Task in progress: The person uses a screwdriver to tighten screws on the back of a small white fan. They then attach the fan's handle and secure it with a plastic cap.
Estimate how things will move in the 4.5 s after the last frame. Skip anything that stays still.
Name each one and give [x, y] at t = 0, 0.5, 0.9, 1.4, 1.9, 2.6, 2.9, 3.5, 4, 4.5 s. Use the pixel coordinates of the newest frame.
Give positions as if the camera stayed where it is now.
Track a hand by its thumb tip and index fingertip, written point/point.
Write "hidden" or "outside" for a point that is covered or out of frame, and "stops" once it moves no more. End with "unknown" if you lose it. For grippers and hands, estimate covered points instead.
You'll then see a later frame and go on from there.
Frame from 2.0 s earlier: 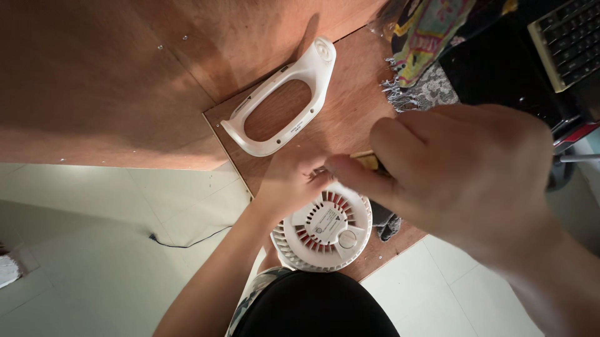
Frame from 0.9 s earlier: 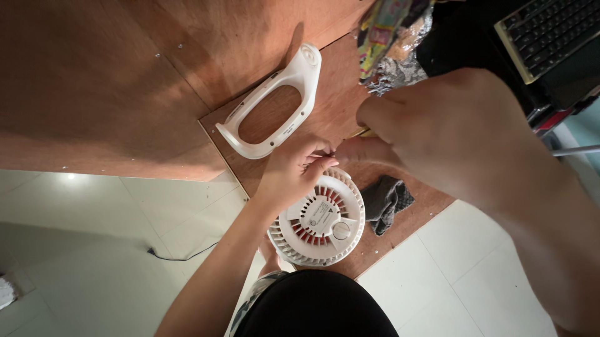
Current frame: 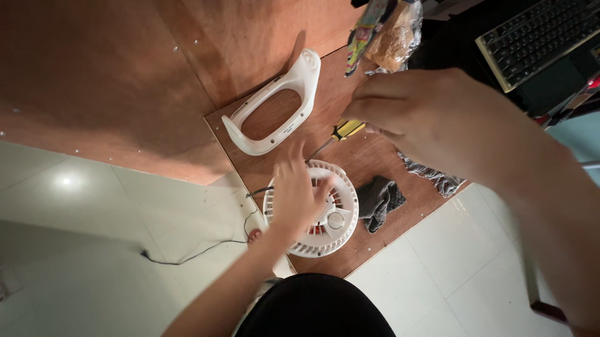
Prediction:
yellow and black screwdriver: [343, 131] [341, 144] [347, 137] [346, 136] [342, 128] [344, 126] [343, 129] [347, 132] stops
left hand: [333, 180]/[309, 150] [337, 219]/[316, 184] [336, 218]/[316, 184] stops
right hand: [381, 131]/[350, 114] [352, 136]/[378, 114] [393, 140]/[361, 123] [361, 146]/[374, 126] [372, 132]/[364, 115] [353, 125]/[357, 100] [365, 142]/[356, 117] [348, 118]/[366, 102] [359, 124]/[356, 112] [355, 117]/[372, 95]

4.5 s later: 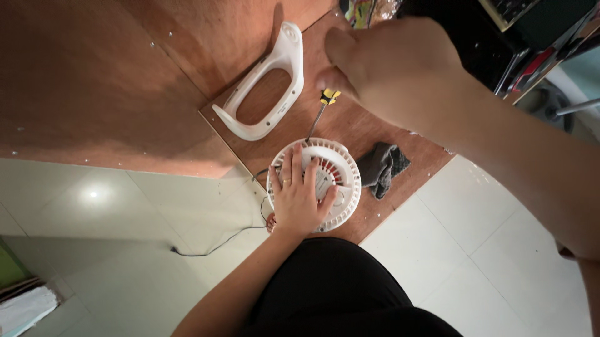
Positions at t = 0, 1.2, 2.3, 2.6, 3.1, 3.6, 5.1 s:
right hand: [331, 85]/[346, 59] [348, 92]/[382, 62] [353, 114]/[369, 82] [343, 83]/[379, 65] [365, 106]/[341, 88] [356, 118]/[350, 85] [361, 113]/[344, 84]

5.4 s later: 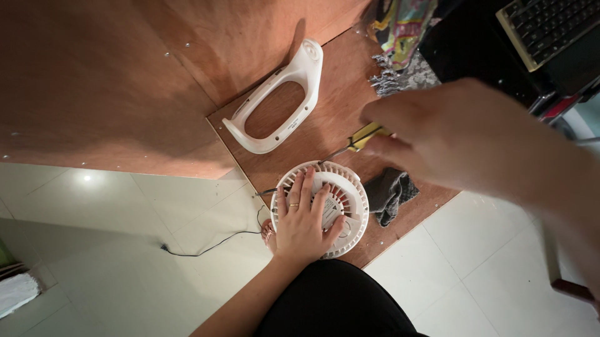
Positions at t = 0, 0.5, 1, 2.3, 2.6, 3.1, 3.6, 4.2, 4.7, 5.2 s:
yellow and black screwdriver: [361, 139] [373, 143] [374, 158] [370, 141] [379, 142] [508, 153] [444, 178] [435, 175] [451, 207] [512, 229]
left hand: [341, 218]/[325, 186] [341, 218]/[325, 187] [342, 218]/[324, 185] [341, 217]/[325, 186] [341, 216]/[325, 186] [286, 192]/[278, 178] [270, 203]/[264, 188] [277, 235]/[272, 219] [294, 226]/[294, 213] [303, 219]/[296, 210]
right hand: [377, 158]/[384, 128] [421, 127]/[408, 115] [401, 169]/[393, 151] [380, 130]/[410, 135] [396, 117]/[416, 128] [531, 160]/[522, 159] [449, 193]/[457, 184] [434, 193]/[446, 183] [454, 223]/[462, 219] [534, 265]/[528, 266]

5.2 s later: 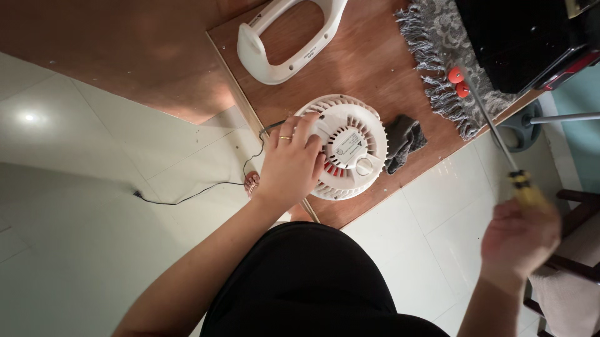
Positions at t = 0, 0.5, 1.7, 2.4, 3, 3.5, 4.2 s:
yellow and black screwdriver: [517, 178] [503, 166] [441, 140] [446, 145] [447, 143] [495, 144] [564, 166]
left hand: [323, 156]/[315, 146] [303, 162]/[297, 157] [303, 164]/[297, 159] [303, 164]/[297, 159] [304, 163]/[298, 158] [312, 163]/[301, 147] [231, 161]/[224, 167]
right hand: [531, 211]/[526, 212] [580, 181]/[528, 168] [505, 138]/[485, 125] [510, 143]/[490, 128] [507, 134]/[495, 119] [578, 149]/[510, 146] outside/[587, 178]

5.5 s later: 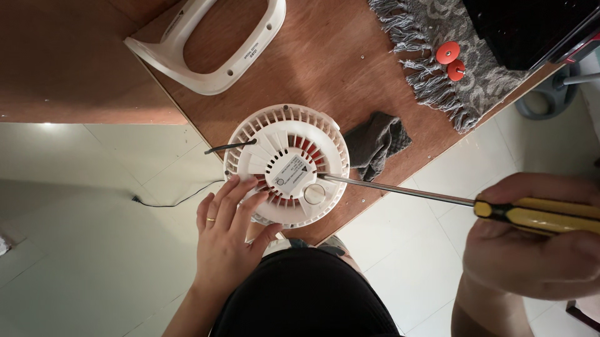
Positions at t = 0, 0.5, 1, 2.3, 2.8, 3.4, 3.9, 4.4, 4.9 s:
yellow and black screwdriver: [487, 209] [489, 231] [486, 230] [421, 55] [415, 161] [397, 204] [371, 233] [351, 136] [428, 9]
left hand: [279, 225]/[263, 193] [279, 224]/[263, 195] [281, 226]/[265, 196] [337, 208]/[304, 193] [320, 199]/[315, 191] [318, 200]/[316, 196] [319, 199]/[315, 196] [312, 203]/[311, 198] [337, 210]/[325, 203]
right hand: [590, 260]/[543, 205] [598, 297]/[541, 234] outside/[535, 231] [439, 32]/[416, 41] [448, 113]/[407, 144] [436, 165]/[372, 195] [387, 236]/[385, 170] [374, 90]/[340, 63] outside

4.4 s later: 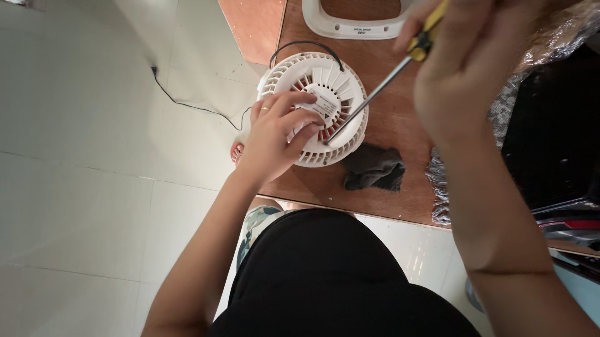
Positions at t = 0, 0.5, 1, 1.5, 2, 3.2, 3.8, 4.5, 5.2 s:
yellow and black screwdriver: [417, 49] [508, 46] [508, 102] [477, 209] [369, 277] [311, 321] outside [347, 300] [337, 292]
left hand: [315, 131]/[318, 127] [333, 141]/[329, 130] [220, 156]/[217, 149] [158, 177]/[149, 157] [172, 221]/[166, 204] [191, 223]/[191, 211] [254, 195]/[262, 204] [196, 191]/[192, 184] [196, 202]/[187, 183]
right hand: [467, 8]/outside [590, 9]/[525, 35] outside/[581, 103] [541, 245]/[502, 216] [386, 298]/[398, 294] outside/[323, 332] outside [346, 317]/[356, 305] [328, 302]/[343, 297]

